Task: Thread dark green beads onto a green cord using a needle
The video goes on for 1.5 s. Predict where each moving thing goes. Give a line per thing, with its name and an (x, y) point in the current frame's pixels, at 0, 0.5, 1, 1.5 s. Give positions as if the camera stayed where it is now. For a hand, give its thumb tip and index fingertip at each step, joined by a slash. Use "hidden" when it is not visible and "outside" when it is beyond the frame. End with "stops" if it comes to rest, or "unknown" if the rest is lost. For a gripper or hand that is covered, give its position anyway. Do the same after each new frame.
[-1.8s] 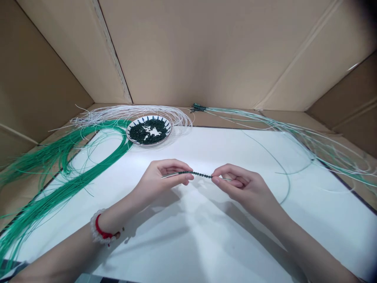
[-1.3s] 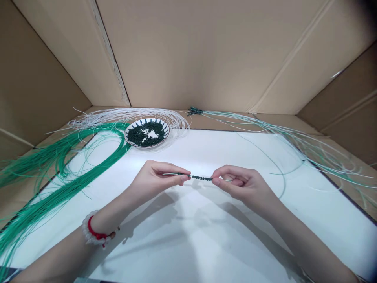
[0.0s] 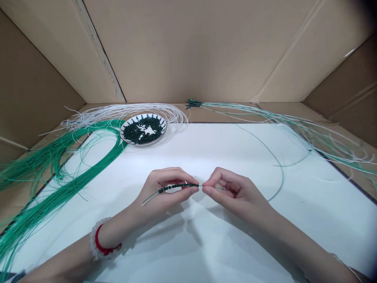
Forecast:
cord strung with dark green beads: (184, 186) (200, 166) (203, 179) (207, 192)
left hand: (197, 190)/(202, 191) (189, 179)/(186, 163) (185, 191)/(182, 187) (203, 214)/(194, 207)
right hand: (203, 186)/(210, 196) (213, 166)/(222, 177) (214, 167)/(222, 177) (218, 171)/(223, 179)

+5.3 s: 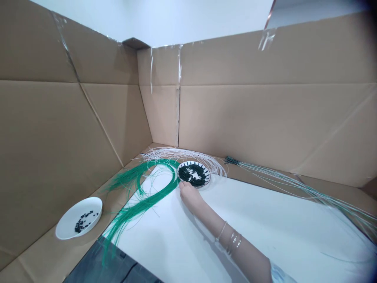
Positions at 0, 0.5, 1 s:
right hand: (177, 194)/(177, 188) (182, 196)/(183, 190) (192, 196)/(193, 192)

